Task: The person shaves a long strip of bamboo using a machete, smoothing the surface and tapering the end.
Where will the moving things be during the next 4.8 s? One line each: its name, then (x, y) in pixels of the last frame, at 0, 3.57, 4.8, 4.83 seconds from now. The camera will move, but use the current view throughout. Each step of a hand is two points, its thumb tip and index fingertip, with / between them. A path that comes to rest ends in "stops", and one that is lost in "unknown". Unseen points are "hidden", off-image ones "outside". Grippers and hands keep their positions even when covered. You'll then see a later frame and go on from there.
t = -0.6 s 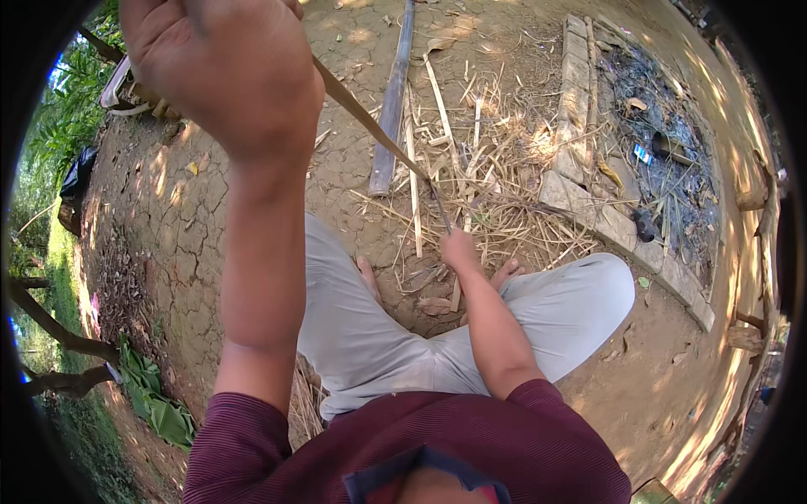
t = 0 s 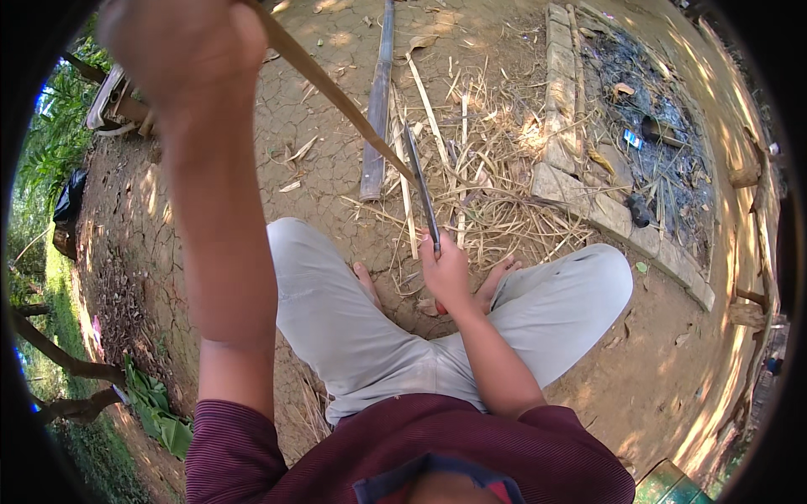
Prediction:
long thin bamboo strip: (296, 57) hidden (274, 118) (276, 112)
machete with wooden handle: (424, 195) (375, 189) (430, 221) (428, 219)
right hand: (427, 238)/(426, 241) (401, 236)/(410, 238) (423, 247)/(427, 250) (428, 249)/(430, 254)

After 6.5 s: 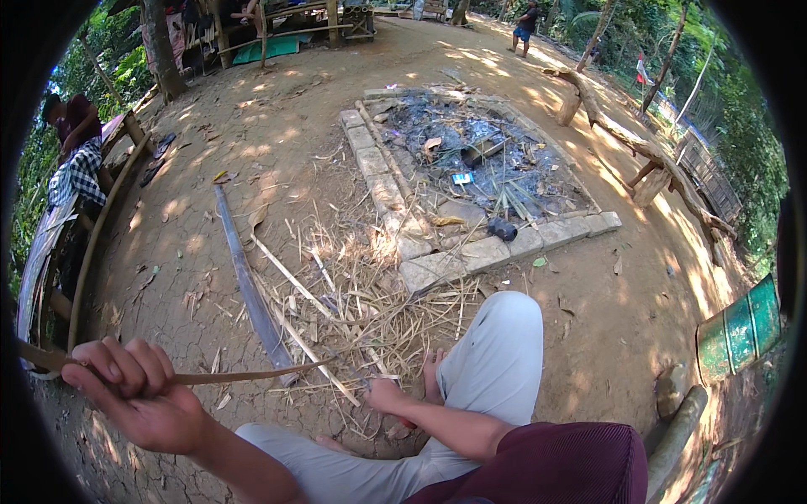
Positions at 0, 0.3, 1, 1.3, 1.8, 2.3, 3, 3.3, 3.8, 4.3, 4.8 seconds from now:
long thin bamboo strip: (192, 379) (159, 378) (163, 385) (164, 385) (163, 383) (167, 379) (193, 490) (197, 380) (180, 367) (165, 363) (132, 380)
machete with wooden handle: (366, 362) (267, 372) (321, 373) (286, 387) (296, 379) (316, 372) (346, 357) (350, 353) (342, 352) (357, 362) (362, 362)
left hand: (72, 368)/(114, 378) (52, 370)/(89, 371) (44, 371)/(84, 377) (46, 369)/(84, 380) (58, 365)/(84, 382) (66, 348)/(95, 377) unknown
right hand: (365, 394)/(372, 394) (301, 409)/(308, 408) (347, 402)/(350, 400) (331, 410)/(334, 407) (335, 407)/(336, 397) (344, 398)/(349, 398) (363, 391)/(369, 394) (366, 384)/(374, 388) (353, 387)/(355, 371) (373, 396)/(381, 394) (372, 391)/(379, 395)

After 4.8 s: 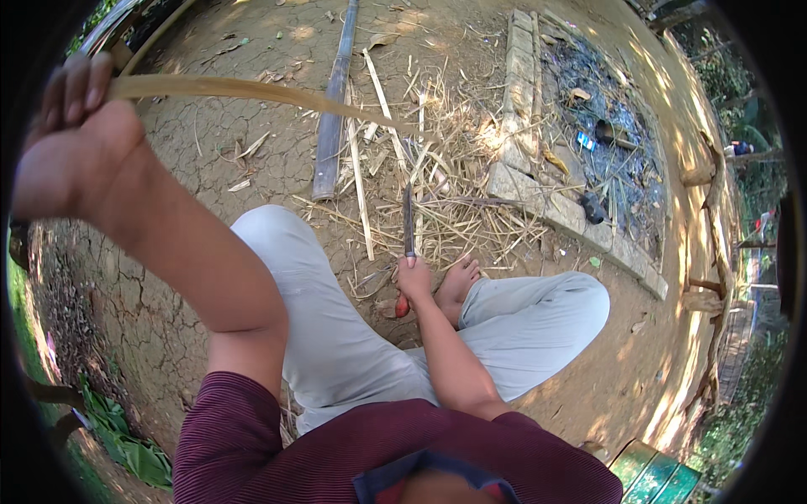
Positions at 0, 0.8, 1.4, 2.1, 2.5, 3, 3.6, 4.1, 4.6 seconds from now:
long thin bamboo strip: (164, 84) (242, 45) (283, 39) (249, 41) (303, 72) (322, 93) outside outside outside
machete with wooden handle: (409, 224) (416, 138) (373, 185) (379, 198) (389, 175) (445, 162) (394, 197) (419, 184) (489, 199)
right hand: (398, 258)/(401, 265) (382, 255)/(394, 235) (375, 259)/(390, 244) (374, 261)/(384, 256) (373, 266)/(383, 253) (383, 259)/(389, 252) (387, 255)/(399, 253) (402, 250)/(406, 259) (415, 259)/(419, 257)

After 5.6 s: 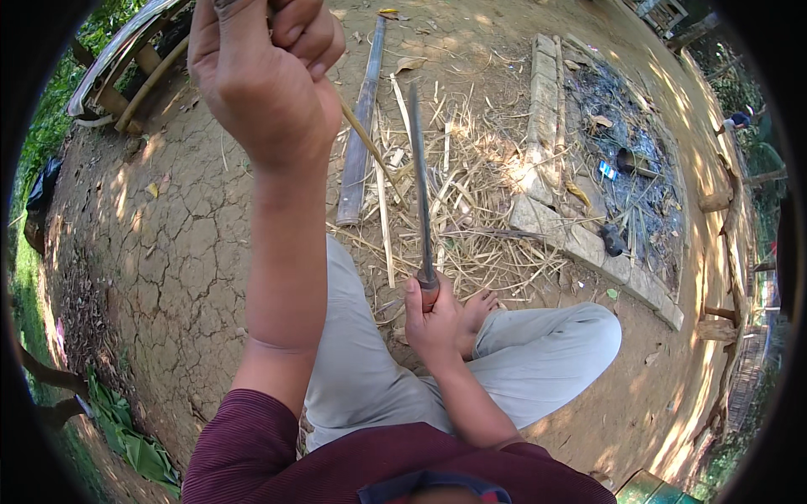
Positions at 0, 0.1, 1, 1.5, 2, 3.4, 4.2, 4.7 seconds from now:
long thin bamboo strip: (349, 116) (382, 123) (372, 101) (379, 105) (385, 112) outside outside outside
machete with wooden handle: (421, 202) (433, 222) (406, 232) (402, 233) (411, 233) (387, 219) (410, 237) (412, 240)
left hand: outside/(276, 1) outside outside/(269, 32) outside/(284, 18) outside/(313, 1) (197, 7)/(275, 33) (170, 14)/(252, 33) (166, 1)/(250, 17)

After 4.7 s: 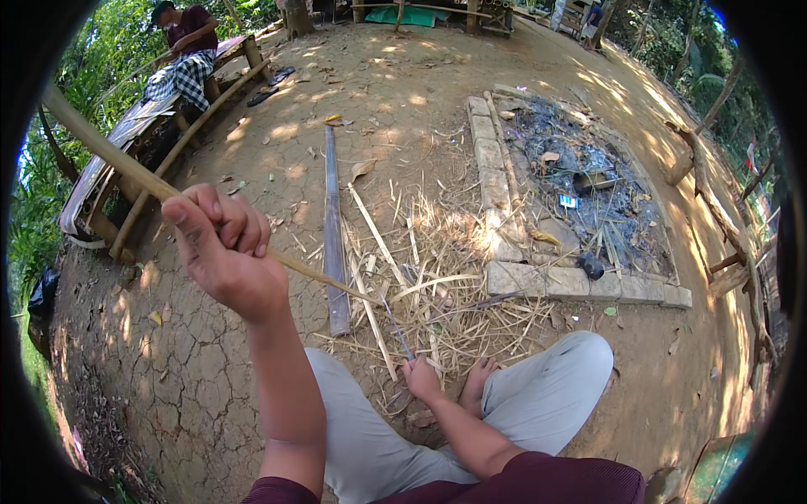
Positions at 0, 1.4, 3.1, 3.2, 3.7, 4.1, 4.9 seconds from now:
long thin bamboo strip: (170, 194) hidden (310, 265) (311, 265) (320, 275) (328, 272) (287, 255)
machete with wooden handle: (400, 333) (418, 328) (428, 307) (424, 330) (432, 335) (425, 297) (416, 323)
right hand: (402, 361)/(412, 363) (419, 362)/(427, 373) (427, 353)/(432, 369) (426, 363)/(433, 376) (430, 362)/(435, 374) (431, 343)/(432, 355) (421, 355)/(430, 368)

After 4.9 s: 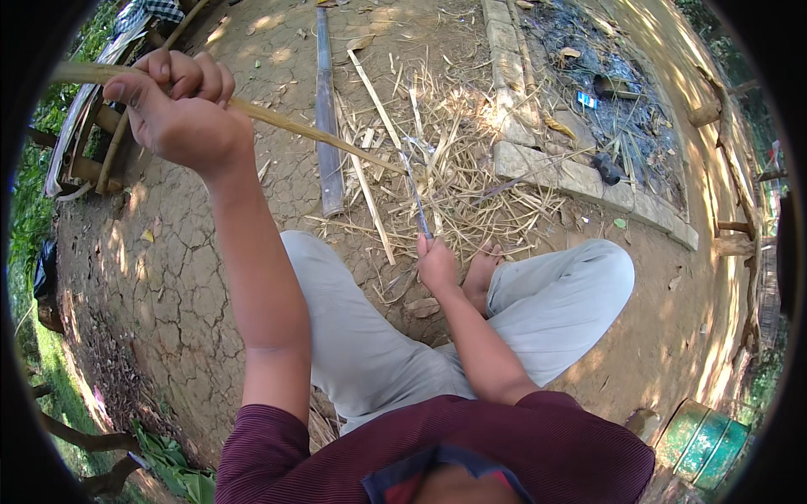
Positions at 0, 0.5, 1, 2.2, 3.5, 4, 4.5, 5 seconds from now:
long thin bamboo strip: (242, 107) (183, 88) (170, 86) (151, 68) (240, 136) outside outside (347, 1)
machete with wooden handle: (416, 202) (416, 200) (418, 200) (420, 201) (415, 71) (387, 53) (422, 27) (318, 65)
left hand: (99, 89)/(170, 77) (117, 95)/(181, 83) (124, 92)/(193, 84) (136, 88)/(210, 83) (80, 170)/(103, 154) (248, 45)/(285, 43) outside (322, 44)/(345, 61)
right hand: (421, 237)/(430, 252) (419, 239)/(430, 249) (422, 238)/(429, 244) (413, 237)/(419, 249) (436, 157)/(460, 149) (391, 143)/(408, 146) (419, 108)/(425, 124) (419, 122)/(437, 102)

